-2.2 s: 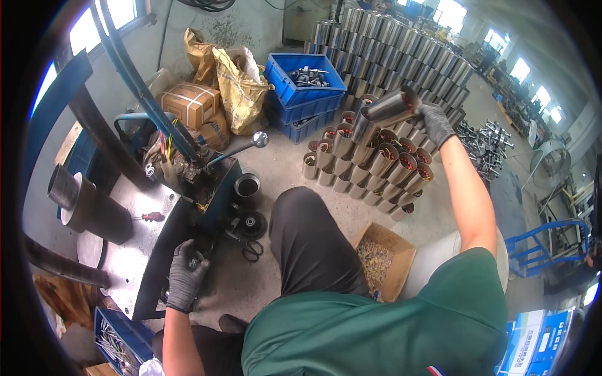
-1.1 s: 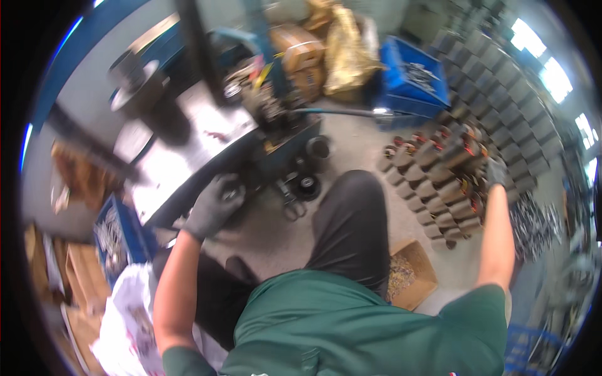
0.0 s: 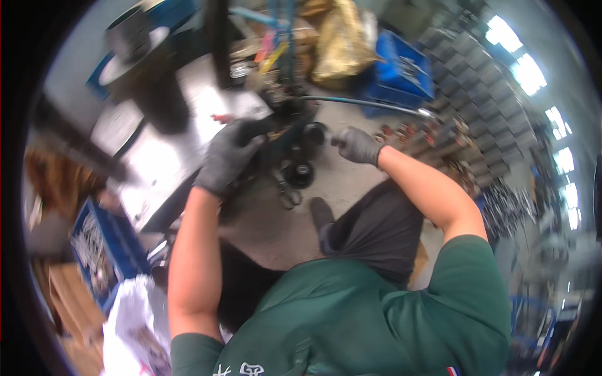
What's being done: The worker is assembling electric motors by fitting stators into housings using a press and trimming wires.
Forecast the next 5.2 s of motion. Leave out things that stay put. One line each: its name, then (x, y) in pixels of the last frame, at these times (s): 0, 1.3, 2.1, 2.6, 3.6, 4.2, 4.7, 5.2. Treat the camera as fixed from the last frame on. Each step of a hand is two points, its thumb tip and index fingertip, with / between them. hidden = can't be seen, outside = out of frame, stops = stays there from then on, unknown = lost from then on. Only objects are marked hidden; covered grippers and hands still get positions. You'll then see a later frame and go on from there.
red-wound stator with wires: hidden hidden (488, 196) (332, 150) (268, 169) (311, 158) (317, 154) (299, 144)
black-handled scissors: (287, 192) (287, 192) (287, 192) (287, 192) (287, 192) (287, 192) (298, 187) (312, 182)
open cardboard box of wire scraps: (419, 260) (419, 260) (419, 260) (419, 260) (373, 221) (401, 216) stops
left hand: (257, 140)/(254, 124) (286, 185)/(290, 174) (357, 193)/(357, 179) (336, 159)/(338, 139) (276, 174)/(278, 150) (302, 156)/(313, 124) (314, 158)/(310, 124) (295, 151)/(289, 113)
right hand: (342, 148)/(335, 144) (450, 305)/(453, 302) (495, 203)/(499, 192) (405, 156)/(413, 133) (401, 244)/(402, 244) (422, 157)/(415, 147) (290, 203)/(282, 196) (278, 204)/(282, 199)

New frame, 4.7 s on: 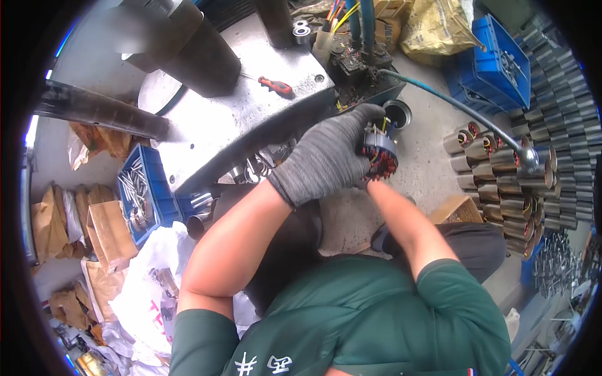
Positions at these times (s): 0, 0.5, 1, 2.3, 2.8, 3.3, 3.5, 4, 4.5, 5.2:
red-wound stator with wires: (378, 156) (355, 141) (410, 145) (497, 173) (490, 187) (506, 228) (492, 221) (496, 216) (501, 225) (504, 227)
black-handled scissors: (364, 174) (376, 170) (387, 166) (478, 347) (482, 362) (523, 274) (520, 299) (461, 371) (458, 374) outside
left hand: (373, 160)/(378, 114) (347, 149)/(350, 97) (407, 150)/(414, 121) (495, 168)/(508, 155) (490, 183)/(501, 170) (502, 223)/(520, 209) (489, 223)/(500, 206) (494, 221)/(500, 204) (498, 227)/(503, 216) (502, 231)/(507, 218)
right hand: (350, 181)/(344, 171) (338, 177)/(344, 172) (399, 187)/(401, 189) (474, 343)/(485, 348) (489, 350)/(488, 353) (524, 268)/(526, 266) (521, 293)/(529, 286) (455, 365)/(464, 373) (453, 367)/(464, 375) (452, 372)/outside

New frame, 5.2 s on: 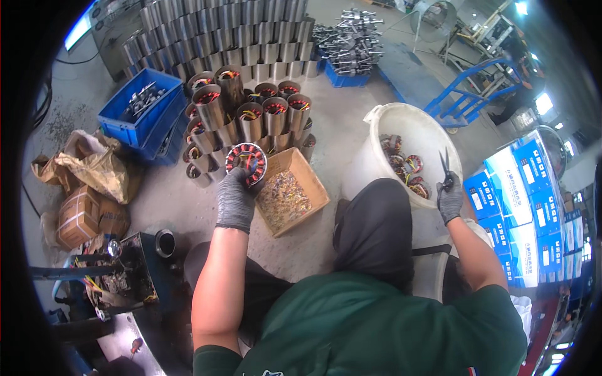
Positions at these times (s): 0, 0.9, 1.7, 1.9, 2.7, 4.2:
red-wound stator with wires: (245, 164) (255, 149) (281, 156) (280, 162) (249, 179) (259, 190)
black-handled scissors: (447, 175) (296, 161) (306, 152) (297, 149) (289, 154) (290, 183)
left hand: (245, 170)/(240, 157) (277, 161)/(238, 131) (264, 155)/(255, 137) (278, 160)/(274, 146) (250, 155)/(257, 156) (260, 168)/(260, 164)
right hand: (439, 185)/(449, 173) (287, 136)/(283, 139) (290, 149)/(286, 139) (282, 156)/(280, 146) (274, 162)/(274, 152) (284, 187)/(279, 183)

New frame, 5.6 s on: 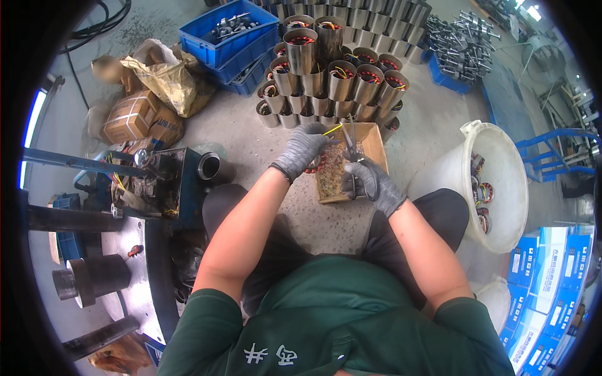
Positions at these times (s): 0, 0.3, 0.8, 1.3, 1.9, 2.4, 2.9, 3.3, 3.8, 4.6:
red-wound stator with wires: (311, 162) (320, 168) (321, 165) (324, 162) (319, 161) hidden hidden hidden hidden hidden
black-handled scissors: (355, 157) (355, 159) (350, 163) (343, 169) (360, 163) (392, 150) (414, 131) (504, 151) (479, 205) (408, 125)
left hand: (329, 141)/(330, 134) (331, 148)/(333, 144) (333, 149)/(331, 141) (334, 150)/(329, 144) (328, 134)/(325, 124) (214, 191)/(215, 183) (203, 276)/(205, 278) (210, 250)/(202, 247) (197, 148)/(194, 136) (356, 136)/(353, 126)
right hand: (348, 164)/(345, 164) (346, 163)/(344, 166) (345, 165)/(345, 176) (338, 169)/(338, 183) (353, 159)/(352, 160) (396, 138)/(380, 135) (417, 124)/(404, 127) (495, 146)/(495, 148) (478, 222)/(481, 209) (385, 127)/(398, 118)

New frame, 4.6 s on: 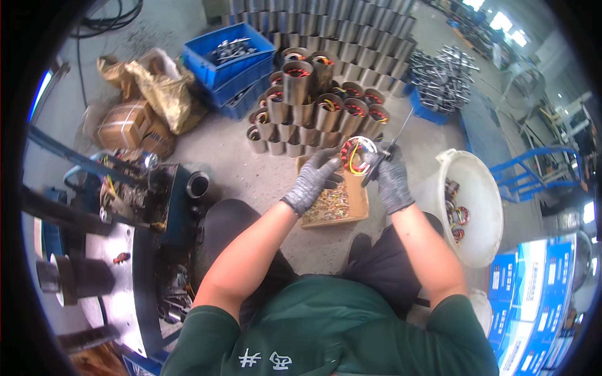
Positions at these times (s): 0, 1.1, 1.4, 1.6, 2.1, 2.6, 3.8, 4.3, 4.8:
red-wound stator with wires: (358, 155) (340, 167) (330, 174) (307, 179) (307, 179) (309, 182) (310, 187) (312, 193) (307, 193)
black-handled scissors: (386, 153) (366, 166) (358, 172) (354, 167) (337, 176) (336, 178) (332, 187) stops
left hand: (339, 162)/(336, 154) (320, 164)/(316, 158) (320, 150)/(324, 149) (312, 149)/(318, 149) (304, 152)/(313, 160) (309, 159)/(317, 168) (317, 163)/(316, 163) (323, 171)/(323, 165) (315, 171)/(315, 164)
right hand: (364, 155)/(377, 147) (353, 160)/(358, 157) (347, 165)/(343, 169) (342, 164)/(345, 165) (331, 179)/(329, 172) (332, 177)/(327, 187) (330, 183)/(322, 196) (329, 182)/(325, 199) (324, 189)/(323, 195)

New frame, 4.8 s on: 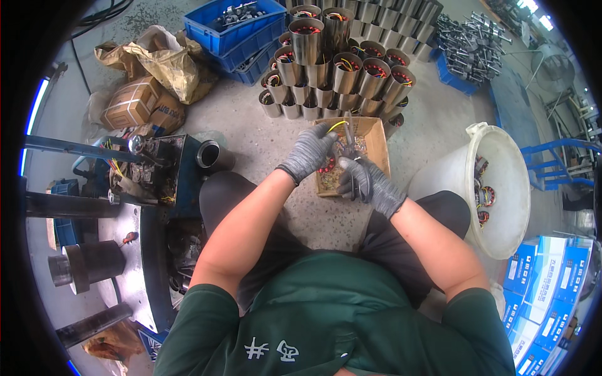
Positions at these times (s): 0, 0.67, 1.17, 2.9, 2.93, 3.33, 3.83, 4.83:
red-wound stator with wires: (324, 161) (320, 163) (268, 128) hidden hidden hidden hidden hidden
black-handled scissors: (353, 158) (351, 161) (377, 140) (295, 124) (293, 122) (303, 139) (312, 130) (290, 142)
large white plastic bucket of stators: (486, 193) (486, 193) (486, 193) (486, 193) (486, 193) (489, 193) (493, 192) (512, 169)
left hand: (333, 137)/(333, 129) (331, 147)/(328, 139) (265, 113)/(261, 103) (296, 110)/(318, 102) (297, 111)/(318, 102) (305, 121)/(324, 116) (315, 113)/(337, 108) (289, 132)/(301, 124)
right hand: (341, 158)/(341, 164) (346, 151)/(342, 160) (365, 134)/(365, 144) (453, 162)/(466, 151) (458, 174)/(472, 164) (462, 203)/(472, 204) (471, 207)/(482, 205) (509, 156)/(515, 155)

